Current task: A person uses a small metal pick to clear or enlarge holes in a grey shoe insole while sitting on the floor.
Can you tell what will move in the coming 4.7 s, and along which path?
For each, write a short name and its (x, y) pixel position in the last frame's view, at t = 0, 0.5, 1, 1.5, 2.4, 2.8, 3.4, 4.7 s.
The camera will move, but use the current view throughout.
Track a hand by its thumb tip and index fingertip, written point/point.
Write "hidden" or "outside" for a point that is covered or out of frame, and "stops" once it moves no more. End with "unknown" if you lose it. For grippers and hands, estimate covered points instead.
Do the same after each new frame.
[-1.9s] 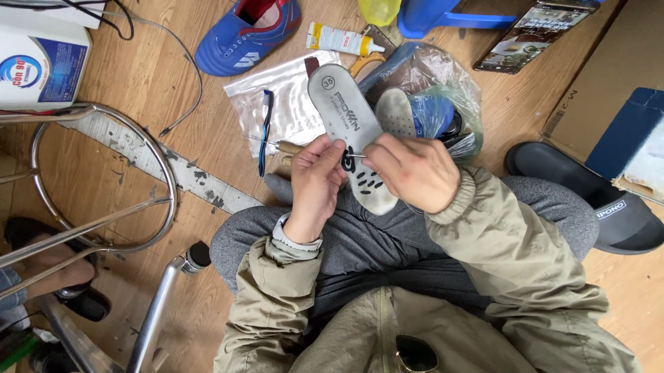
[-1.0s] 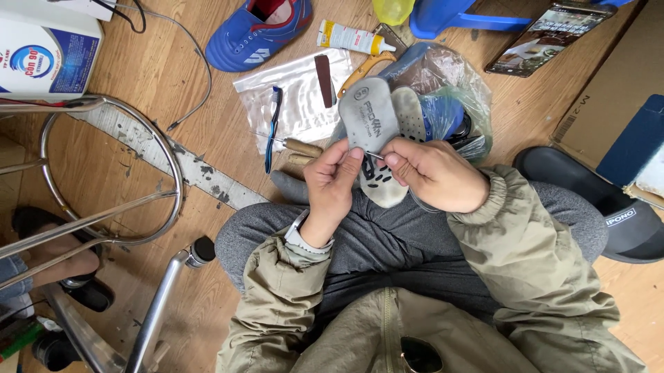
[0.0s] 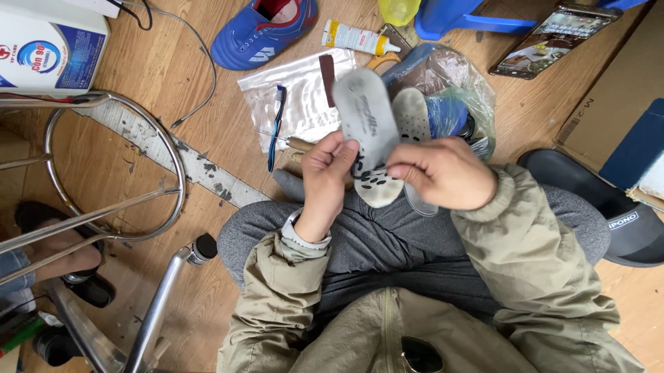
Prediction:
grey Prowin insole with black lacing: (369, 137) (365, 135) (363, 138) (364, 142) (393, 142) (398, 133) (430, 174) (408, 144)
small metal pick: (381, 168) (513, 91) (508, 84) (449, 133) (437, 136) (447, 124) (436, 134) (402, 161)
left hand: (350, 144)/(356, 134) (349, 141)/(355, 129) (346, 144)/(353, 132) (346, 141)/(350, 131) (361, 150)/(368, 135) (379, 156)/(380, 137) (382, 168)/(389, 174) (379, 163)/(378, 171)
right hand: (395, 168)/(388, 174) (530, 97)/(544, 58) (525, 88)/(555, 37) (457, 139)/(456, 110) (402, 129)/(408, 136) (417, 121)/(422, 110) (450, 141)/(447, 130) (423, 166)/(422, 163)

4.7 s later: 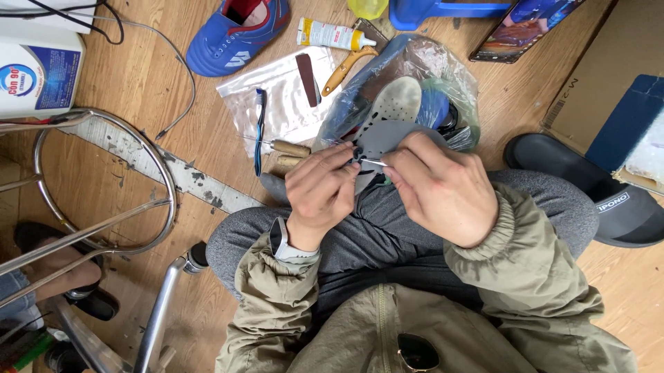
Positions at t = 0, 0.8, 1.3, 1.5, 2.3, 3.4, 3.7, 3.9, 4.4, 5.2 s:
grey Prowin insole with black lacing: (382, 143) (377, 143) (395, 139) (391, 142) (390, 132) (364, 145) (349, 138) (348, 137) (344, 144) (384, 155)
small metal pick: (375, 162) (377, 161) (367, 169) (369, 168) (379, 168) (373, 178) (370, 170) (374, 167) (373, 170) (396, 181)
second grey insole with black lacing: (394, 107) (394, 107) (394, 107) (394, 107) (388, 88) (363, 104) (354, 91) (346, 87) (325, 91) (350, 116)
left hand: (355, 165)/(353, 173) (357, 164)/(363, 169) (363, 168)/(355, 170) (371, 174)/(359, 166) (332, 170)/(366, 174) (346, 162)/(357, 175) (348, 159)/(355, 165) (353, 157)/(361, 162) (355, 166)/(360, 160) (335, 166)/(350, 177)
right hand: (397, 165)/(394, 162) (390, 161)/(392, 164) (385, 166)/(383, 173) (386, 160)/(386, 170) (395, 163)/(389, 166) (381, 175)/(386, 171) (383, 169)/(387, 170) (388, 168)/(391, 174) (387, 171)/(392, 184) (416, 161)/(410, 176)

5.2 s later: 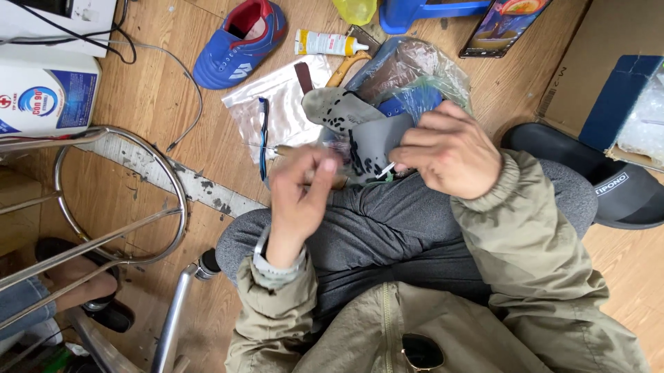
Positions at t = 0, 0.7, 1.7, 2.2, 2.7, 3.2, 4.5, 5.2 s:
grey Prowin insole with black lacing: (373, 145) (354, 143) (334, 133) (341, 131) (343, 134) (348, 140) (343, 135) (339, 137)
small metal pick: (386, 170) (399, 141) (367, 136) (366, 136) (364, 144) (373, 141) stops
left hand: (325, 154)/(341, 166) (363, 153)/(364, 125) (354, 145)/(339, 118) (350, 146)/(345, 123) (351, 145)/(344, 119) (346, 145)/(339, 116) (360, 149)/(354, 125) (355, 147)/(349, 123)
right hand: (403, 149)/(400, 165) (406, 140)/(408, 131) (368, 141)/(373, 133) (368, 139)/(373, 138) (370, 150)/(370, 150) (376, 145)/(378, 139) (375, 148)/(379, 144) (375, 149)/(375, 149)

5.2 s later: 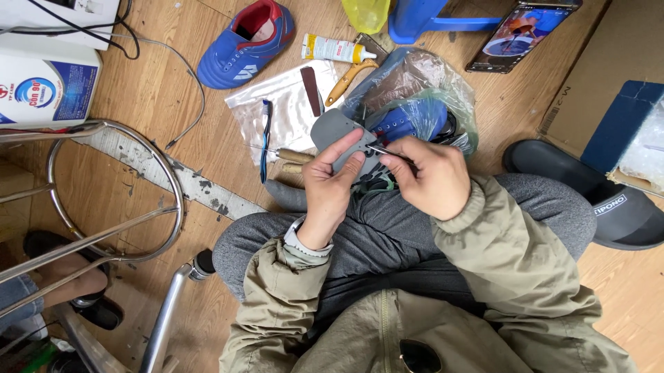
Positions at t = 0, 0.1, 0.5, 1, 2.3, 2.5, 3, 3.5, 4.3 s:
small metal pick: (381, 151) (382, 151) (381, 152) (379, 149) (379, 153) (379, 152) (377, 149) (372, 154) (368, 157)
right hand: (386, 159)/(386, 158) (384, 157)/(388, 155) (388, 153)/(393, 174) (383, 153)/(386, 148) (386, 158)/(387, 154) (382, 153)/(386, 150) (383, 155)/(383, 149) (380, 155)/(381, 160) (374, 156)/(377, 159)

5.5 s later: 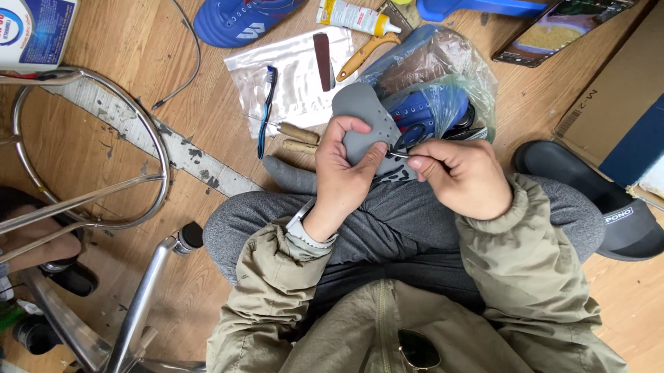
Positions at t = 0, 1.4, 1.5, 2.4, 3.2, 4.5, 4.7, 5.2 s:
grey Prowin insole with black lacing: (371, 135) (377, 135) (375, 138) (378, 193) (410, 172) (408, 135) (408, 140) (406, 152)
small metal pick: (400, 155) (412, 152) (417, 157) hidden (457, 144) (403, 145) (402, 151) (408, 163)
left hand: (388, 144)/(373, 130) (386, 141)/(367, 129) (385, 140)/(368, 127) (382, 172)/(393, 147) (406, 175)/(406, 172) (387, 153)/(380, 138) (388, 154)/(387, 142) (386, 162)/(391, 161)
right hand: (413, 158)/(413, 171) (426, 150)/(415, 152) (432, 155)/(417, 157) (425, 156)/(425, 116) (431, 148)/(434, 143) (423, 143)/(410, 139) (419, 147)/(411, 145) (420, 150)/(415, 160)

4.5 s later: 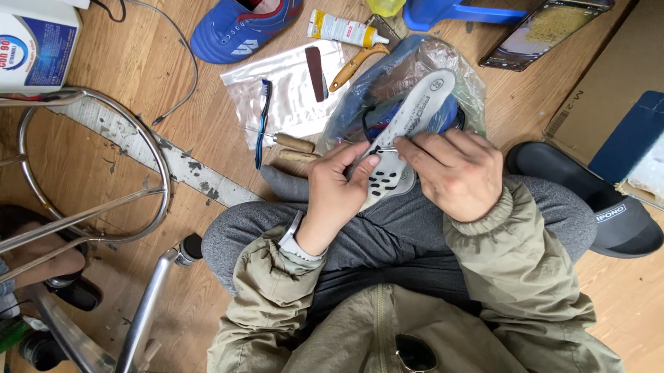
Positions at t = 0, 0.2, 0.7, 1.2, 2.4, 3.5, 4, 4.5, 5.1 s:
grey Prowin insole with black lacing: (396, 140) (396, 145) (395, 157) (379, 127) (354, 111) (366, 112) (369, 109) stops
small metal pick: (390, 150) (390, 156) (396, 168) (385, 149) (379, 151) (384, 158) stops
left hand: (377, 159)/(370, 144) (377, 159)/(376, 148) (376, 168)/(382, 166) (360, 144)/(359, 131) (365, 152)/(359, 129) (368, 158)/(368, 138) (369, 154)/(369, 138) (372, 153)/(374, 136) (375, 155)/(375, 136)
right hand: (409, 148)/(397, 144) (406, 152)/(399, 150) (408, 154)/(403, 164) (395, 154)/(393, 146) (395, 158)/(386, 147) (403, 159)/(390, 167) (395, 160)/(388, 162) (394, 156)/(392, 151) (396, 157)/(394, 151)

